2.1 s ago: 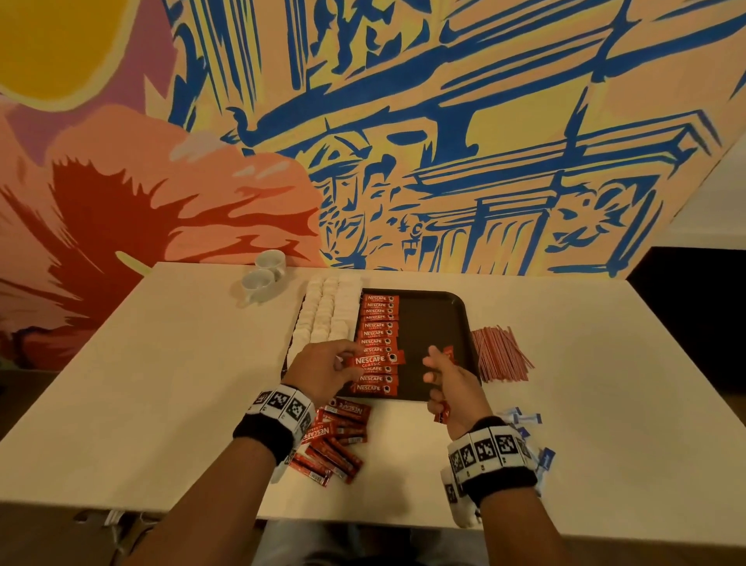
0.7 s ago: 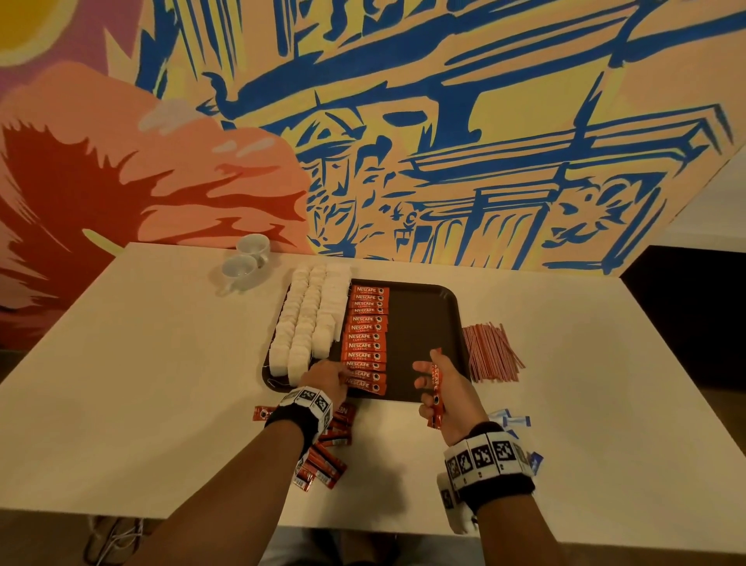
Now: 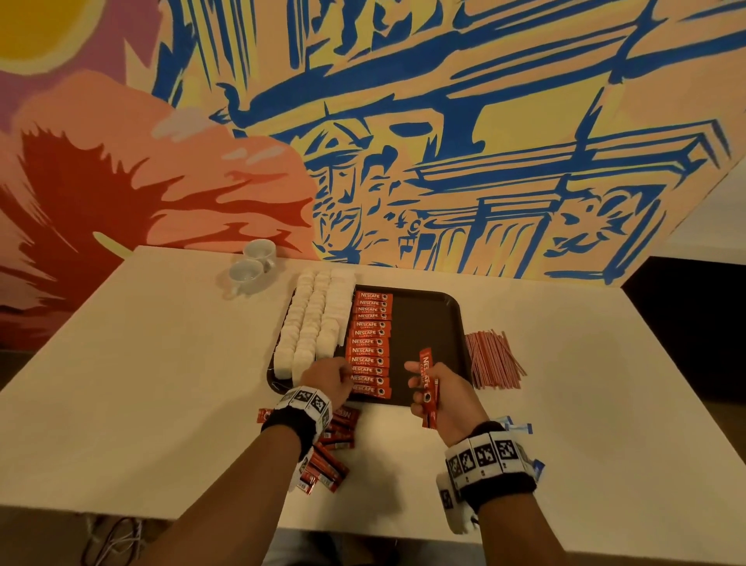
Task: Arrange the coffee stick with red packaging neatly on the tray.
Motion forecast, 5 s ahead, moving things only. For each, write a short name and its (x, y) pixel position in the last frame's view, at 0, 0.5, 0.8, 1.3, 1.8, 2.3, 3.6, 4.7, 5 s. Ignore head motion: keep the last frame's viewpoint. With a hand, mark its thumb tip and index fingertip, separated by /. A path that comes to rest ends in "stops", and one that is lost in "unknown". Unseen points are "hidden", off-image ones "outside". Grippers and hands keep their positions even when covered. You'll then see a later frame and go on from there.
red Nescafe coffee stick: (428, 383) (384, 372) (387, 368) (375, 345) (368, 373) (371, 377) hidden hidden hidden
red Nescafe coffee stick: hidden (416, 394) (436, 368) (438, 385) (425, 387) (426, 383) (388, 378) (369, 359) (367, 358)
bunch of red Nescafe coffee sticks: (328, 449) (328, 449) (328, 449) (328, 449) (328, 449) (328, 449) (328, 449) (328, 449) (301, 437)
left hand: (353, 378)/(353, 369) (381, 345)/(385, 340) (371, 362)/(374, 354) (365, 356)/(364, 336) (357, 377)/(359, 365) (361, 379)/(363, 365) (384, 382)/(388, 364) (363, 363)/(364, 349) (323, 369)/(330, 359)
right hand: (423, 369)/(405, 369) (390, 364)/(381, 374) (406, 362)/(404, 360) (431, 342)/(414, 354) (426, 375)/(420, 365) (432, 374)/(431, 363) (404, 378)/(407, 368) (318, 481)/(327, 411) (315, 471)/(329, 401)

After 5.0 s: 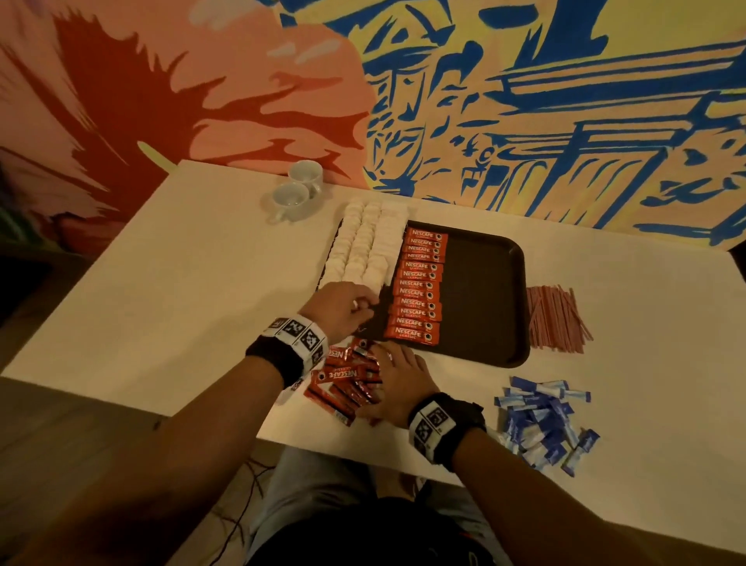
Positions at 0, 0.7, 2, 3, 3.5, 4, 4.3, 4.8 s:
bunch of red Nescafe coffee sticks: (346, 379) (343, 378) (368, 360) (371, 351) (375, 362) (329, 378) (336, 382) (395, 335)
left hand: (370, 310)/(377, 300) (334, 383)/(332, 363) (366, 345)/(356, 351) (362, 370)/(363, 348) (310, 343)/(318, 327) (314, 363)/(306, 355) (321, 373)/(297, 369) (352, 329)/(350, 342)
right hand: (355, 408)/(373, 342) (362, 400)/(371, 356) (379, 376)/(388, 370) (370, 330)/(354, 328) (366, 373)/(366, 366) (333, 398)/(335, 369) (340, 404)/(348, 385) (371, 340)/(372, 327)

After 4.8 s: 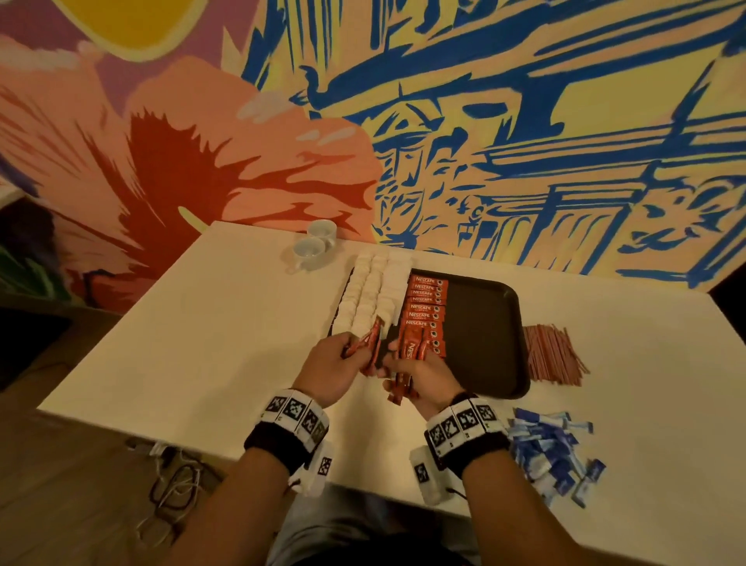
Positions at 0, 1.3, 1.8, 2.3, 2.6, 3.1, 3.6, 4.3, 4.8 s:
bunch of red Nescafe coffee sticks: (404, 357) (424, 334) (463, 345) (476, 363) (492, 364) (500, 358) (495, 354) (478, 334) (485, 336)
red Nescafe coffee stick: (372, 344) (396, 301) (418, 364) (425, 379) (410, 343) (426, 336) (427, 332) hidden hidden
red Nescafe coffee stick: hidden hidden hidden hidden hidden hidden hidden (447, 334) (412, 315)
left hand: (366, 353)/(365, 364) (407, 303)/(411, 306) (413, 368)/(410, 341) (431, 387)/(433, 363) (411, 350)/(408, 336) (423, 338)/(422, 328) (426, 335)/(426, 325) (443, 335)/(439, 325) (426, 325)/(417, 311)
right hand: (383, 365)/(384, 353) (393, 339)/(398, 329) (430, 351)/(439, 343) (443, 370)/(454, 373) (467, 343)/(468, 366) (480, 340)/(478, 353) (476, 334)/(473, 349) (448, 319)/(447, 317) (463, 317)/(456, 322)

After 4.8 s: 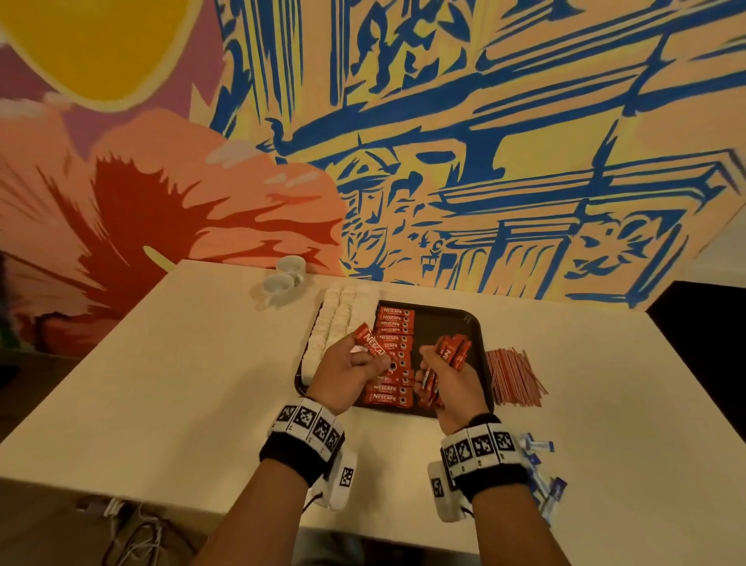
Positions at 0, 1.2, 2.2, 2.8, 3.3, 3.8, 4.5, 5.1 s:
bunch of red Nescafe coffee sticks: (444, 364) (460, 350) (461, 375) (462, 366) (449, 348) (436, 371) (459, 379) (459, 379)
red Nescafe coffee stick: (375, 348) (403, 362) (396, 341) (398, 341) hidden hidden hidden hidden
red Nescafe coffee stick: hidden hidden hidden hidden (430, 349) (401, 378) (412, 394) (391, 347)
left hand: (389, 358)/(380, 343) (408, 370)/(410, 341) (395, 349)/(395, 343) (397, 351)/(399, 343) (420, 340)/(419, 333) (393, 349)/(393, 352) (407, 399)/(410, 380) (384, 351)/(383, 340)
right hand: (423, 348)/(417, 353) (430, 349)/(433, 346) (452, 352)/(444, 365) (455, 338)/(442, 359) (429, 336)/(424, 338) (405, 379)/(408, 374) (428, 382)/(435, 389) (445, 362)/(434, 369)

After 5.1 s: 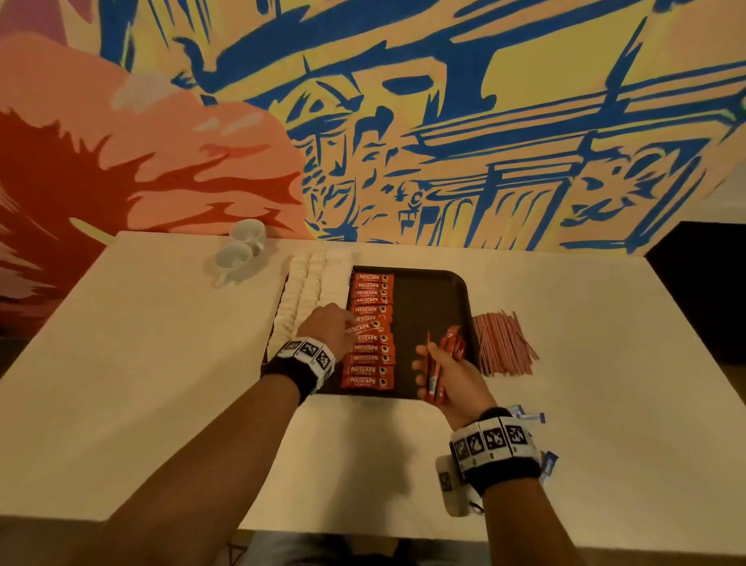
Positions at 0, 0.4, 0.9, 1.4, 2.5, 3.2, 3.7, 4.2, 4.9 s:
bunch of red Nescafe coffee sticks: (443, 363) (443, 352) (442, 332) (437, 349) (439, 330) (437, 315) (427, 342) (466, 374) (457, 356)
red Nescafe coffee stick: hidden (423, 346) (409, 329) (393, 334) (367, 292) (376, 295) hidden hidden hidden
red Nescafe coffee stick: hidden hidden hidden hidden hidden hidden (413, 331) (408, 363) (383, 326)
left hand: (358, 332)/(357, 319) (360, 329)/(361, 321) (378, 314)/(379, 304) (379, 329)/(385, 326) (377, 294)/(374, 274) (381, 307)/(385, 293) (410, 317)/(415, 312) (379, 359)/(384, 349) (378, 335)/(378, 311)
right hand: (427, 345)/(415, 352) (426, 340)/(424, 343) (414, 327)/(415, 332) (429, 318)/(398, 331) (415, 328)/(415, 334) (418, 319)/(412, 319) (399, 350)/(397, 353) (433, 361)/(430, 373) (428, 348)/(428, 361)

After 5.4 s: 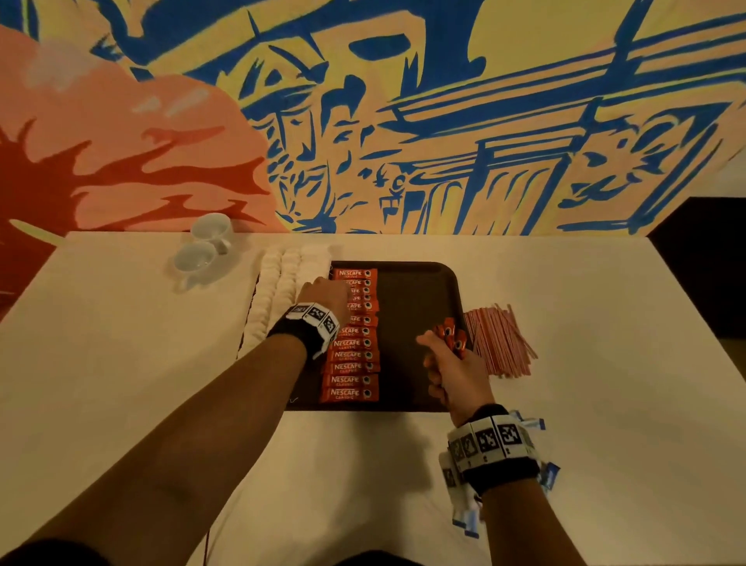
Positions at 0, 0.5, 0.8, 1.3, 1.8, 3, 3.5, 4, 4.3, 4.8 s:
bunch of red Nescafe coffee sticks: (452, 343) (445, 338) (425, 351) (418, 373) (448, 404) (436, 306) (435, 273) (444, 238) (456, 174) (441, 136)
red Nescafe coffee stick: hidden hidden hidden (372, 384) (354, 396) (332, 290) (359, 269) (367, 266) hidden hidden
red Nescafe coffee stick: hidden hidden hidden hidden hidden hidden hidden hidden (421, 178) (371, 114)
left hand: (345, 307)/(346, 297) (358, 301)/(356, 284) (370, 334)/(371, 321) (368, 407)/(364, 395) (326, 404)/(328, 393) (327, 297)/(324, 286) (343, 271)/(345, 264) (365, 251)/(364, 241) (404, 157)/(413, 161) (354, 90)/(360, 76)
right hand: (421, 335)/(425, 349) (416, 330)/(418, 343) (413, 333)/(387, 336) (391, 348)/(371, 363) (390, 401)/(395, 397) (412, 301)/(405, 307) (424, 269)/(409, 277) (425, 232)/(417, 239) (428, 177)/(412, 177) (403, 137)/(382, 145)

